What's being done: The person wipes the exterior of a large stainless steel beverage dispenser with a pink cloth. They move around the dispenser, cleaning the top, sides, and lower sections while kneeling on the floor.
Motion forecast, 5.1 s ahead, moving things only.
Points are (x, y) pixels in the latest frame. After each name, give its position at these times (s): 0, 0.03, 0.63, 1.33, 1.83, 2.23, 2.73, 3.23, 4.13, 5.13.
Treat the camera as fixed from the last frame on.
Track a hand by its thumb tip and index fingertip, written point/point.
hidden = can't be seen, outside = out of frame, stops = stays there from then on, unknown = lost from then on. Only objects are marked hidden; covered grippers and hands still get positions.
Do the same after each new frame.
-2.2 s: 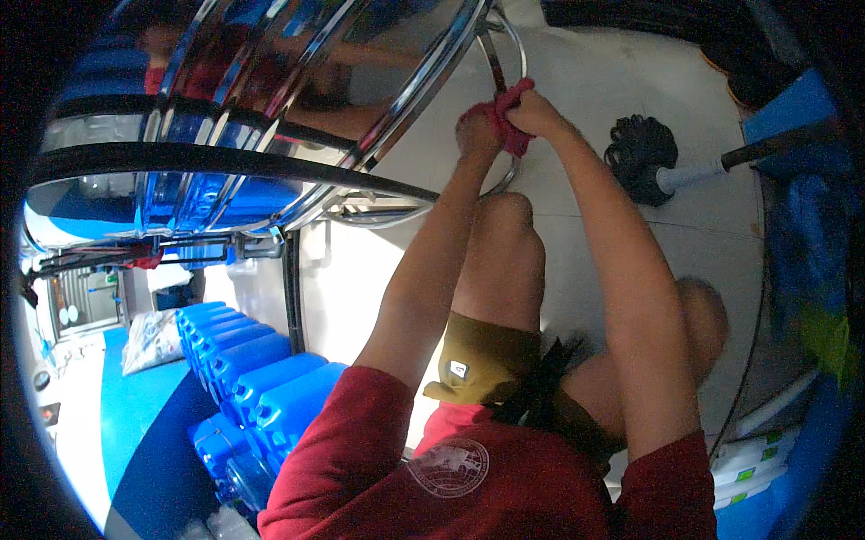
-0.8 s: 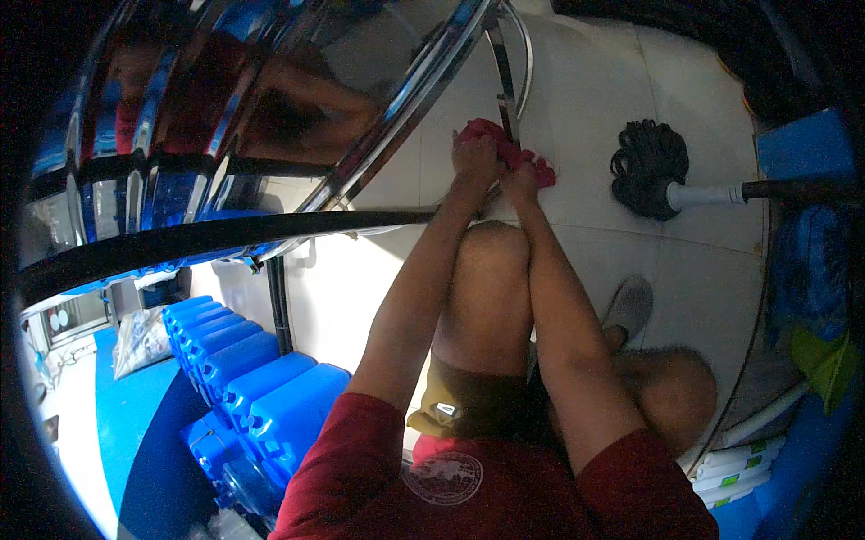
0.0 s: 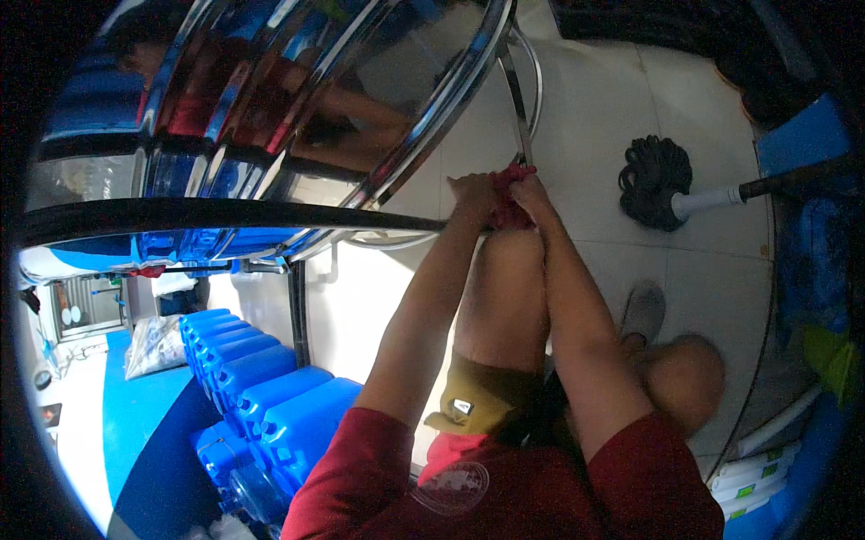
pink cloth: (510, 196) (511, 195) (532, 131) (550, 110) (548, 81) (541, 62) (530, 73) (525, 120) (477, 68) (495, 134)
left hand: (494, 198)/(484, 188) (499, 193)/(489, 183) (516, 142)/(507, 139) (480, 363)/(472, 353) (521, 281)/(515, 274) (489, 120)/(489, 120) (534, 70)/(532, 65) (511, 127)/(506, 123) (460, 165)/(464, 173) (473, 206)/(474, 211)
right hand: (506, 180)/(505, 184) (509, 176)/(506, 178) (555, 116)/(547, 113) (521, 116)/(530, 96) (526, 67)/(523, 44) (516, 52)/(526, 46) (522, 72)/(526, 74) (515, 126)/(520, 128) (463, 33)/(470, 42) (493, 106)/(501, 114)

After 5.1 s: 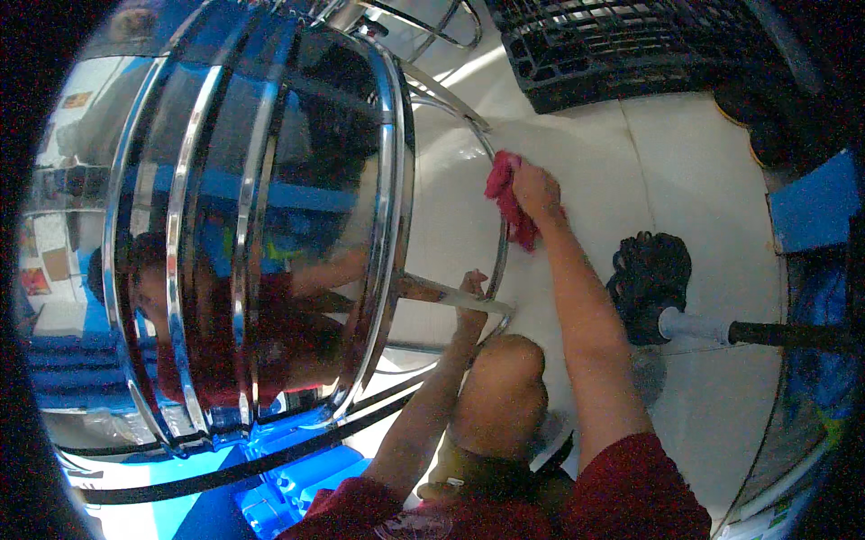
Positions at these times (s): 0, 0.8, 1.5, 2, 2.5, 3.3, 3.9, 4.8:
pink cloth: (508, 194) (465, 90) (433, 86) (423, 226) (433, 152) (463, 105) (427, 86) (442, 142)
left hand: (482, 275)/(484, 278) (469, 282)/(475, 293) (473, 283)/(475, 288) (471, 278)/(476, 285) (474, 277)/(475, 281) (462, 353)/(456, 328) (482, 172)/(420, 127) (442, 188)/(440, 170)
right hand: (505, 160)/(516, 169) (450, 98)/(447, 84) (430, 88)/(416, 64) (390, 288)/(402, 279) (394, 185)/(396, 178) (400, 81)/(414, 65) (408, 112)/(408, 111) (404, 102)/(426, 111)

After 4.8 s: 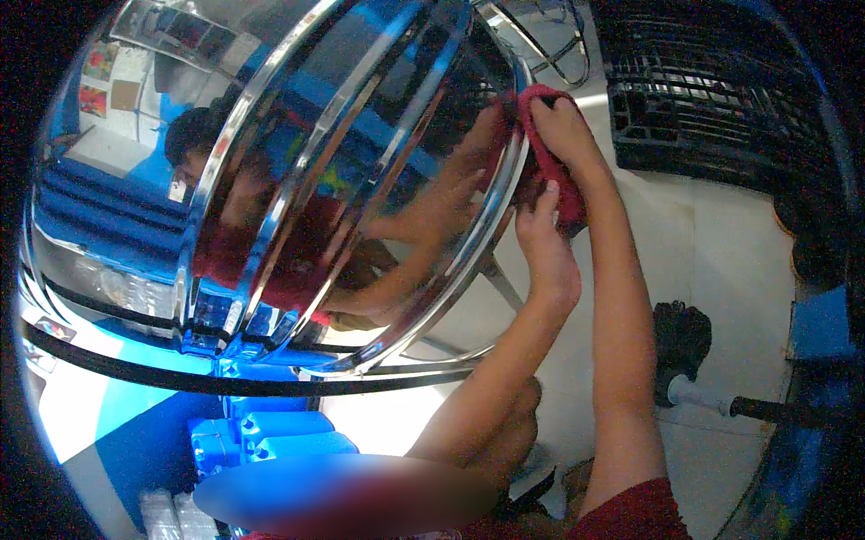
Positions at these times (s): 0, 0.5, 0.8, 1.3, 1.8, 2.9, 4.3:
pink cloth: (547, 148) (550, 99) (549, 112) (574, 144) (564, 111) (629, 151) (547, 144)
left hand: (550, 185)/(545, 171) (499, 180)/(525, 163) (518, 182)/(535, 167) (529, 175)/(554, 163) (538, 183)/(569, 172) (617, 211)/(602, 188) (561, 228)/(548, 207)
right hand: (524, 99)/(537, 116) (524, 73)/(532, 82) (522, 81)/(521, 78) (571, 114)/(570, 115) (536, 109)/(548, 94) (650, 136)/(634, 124) (535, 127)/(536, 126)

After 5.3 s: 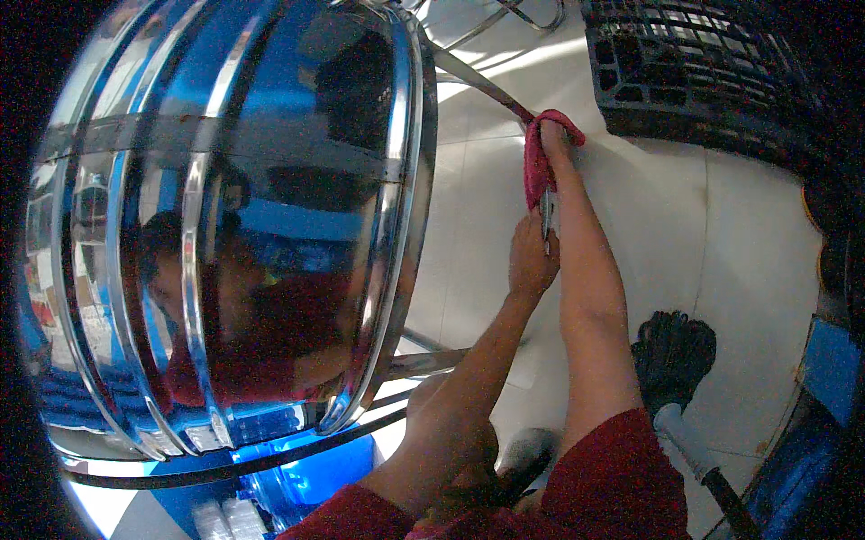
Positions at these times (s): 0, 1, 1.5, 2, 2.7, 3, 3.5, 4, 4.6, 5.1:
pink cloth: (543, 148) (438, 233) (452, 146) (483, 179) (551, 164) (534, 148) (488, 87) (433, 110) (430, 137) (481, 159)
left hand: (552, 233)/(537, 208) (543, 239)/(526, 223) (541, 235)/(507, 204) (555, 226)/(536, 208) (563, 237)/(538, 217) (556, 237)/(532, 217) (538, 264)/(513, 240) (519, 269)/(493, 246) (504, 270)/(479, 247) (508, 250)/(485, 231)
right hand: (542, 117)/(538, 125) (381, 254)/(375, 225) (404, 183)/(401, 172) (455, 190)/(453, 180) (523, 171)/(523, 144) (498, 166)/(496, 145) (445, 93)/(448, 84) (399, 120)/(405, 109) (421, 145)/(423, 134) (462, 180)/(461, 170)

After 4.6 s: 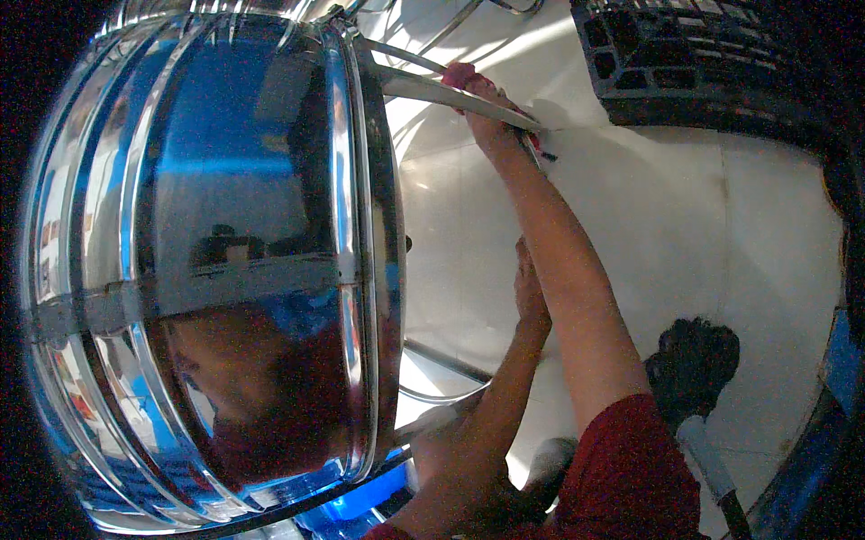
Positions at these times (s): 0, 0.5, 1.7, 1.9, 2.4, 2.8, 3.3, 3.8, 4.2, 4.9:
pink cloth: (476, 89) (540, 120) (583, 175) stops
mop with black string head: (705, 455) (705, 455) (731, 425) (786, 413) (788, 421) (764, 442) (772, 443) (791, 280) stops
left hand: (567, 257)/(538, 227) (568, 232)/(540, 206) (592, 187)/(574, 178) (594, 186)/(575, 178) (592, 189)/(574, 176) (576, 213)/(565, 204) (582, 219)/(577, 223) (587, 217)/(579, 210) (583, 204)/(577, 199) (584, 230)/(579, 222)
right hand: (465, 97)/(468, 85) (516, 142)/(514, 131) unknown

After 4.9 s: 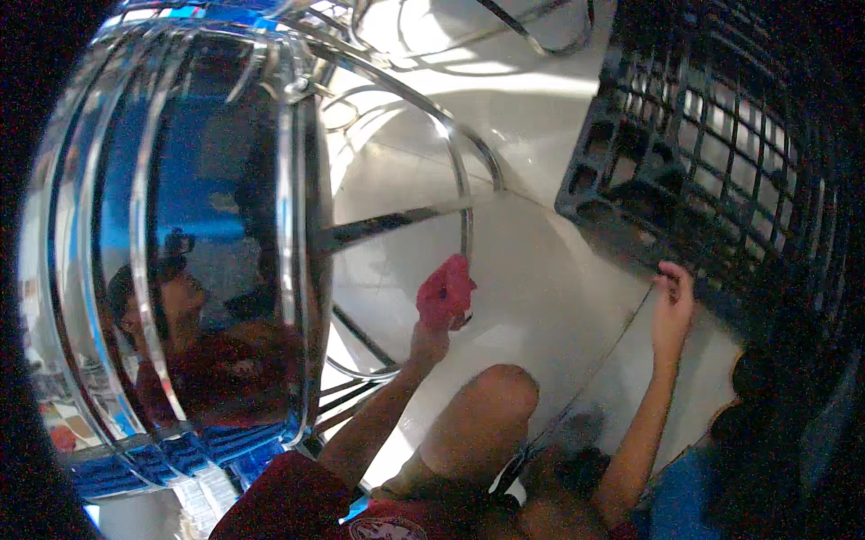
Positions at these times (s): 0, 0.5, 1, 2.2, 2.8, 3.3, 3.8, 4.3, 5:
pink cloth: (445, 290) (445, 290) (445, 290) (325, 153) (368, 107) (407, 67) (413, 72) (416, 58) (463, 74)
left hand: (450, 317)/(451, 306) (460, 310)/(455, 291) (445, 299)/(447, 273) (329, 192)/(260, 175) (353, 174)/(307, 131) (370, 139)/(355, 94) (423, 147)/(411, 115) (480, 128)/(465, 111) (468, 109)/(464, 101)
right hand: (663, 275)/(664, 263) (552, 270)/(547, 259) (653, 215)/(646, 206) (283, 111)/(253, 76) (293, 59)/(299, 47) (335, 37)/(351, 59) (358, 56)/(385, 31) (360, 49)/(383, 24) (404, 45)/(418, 36)

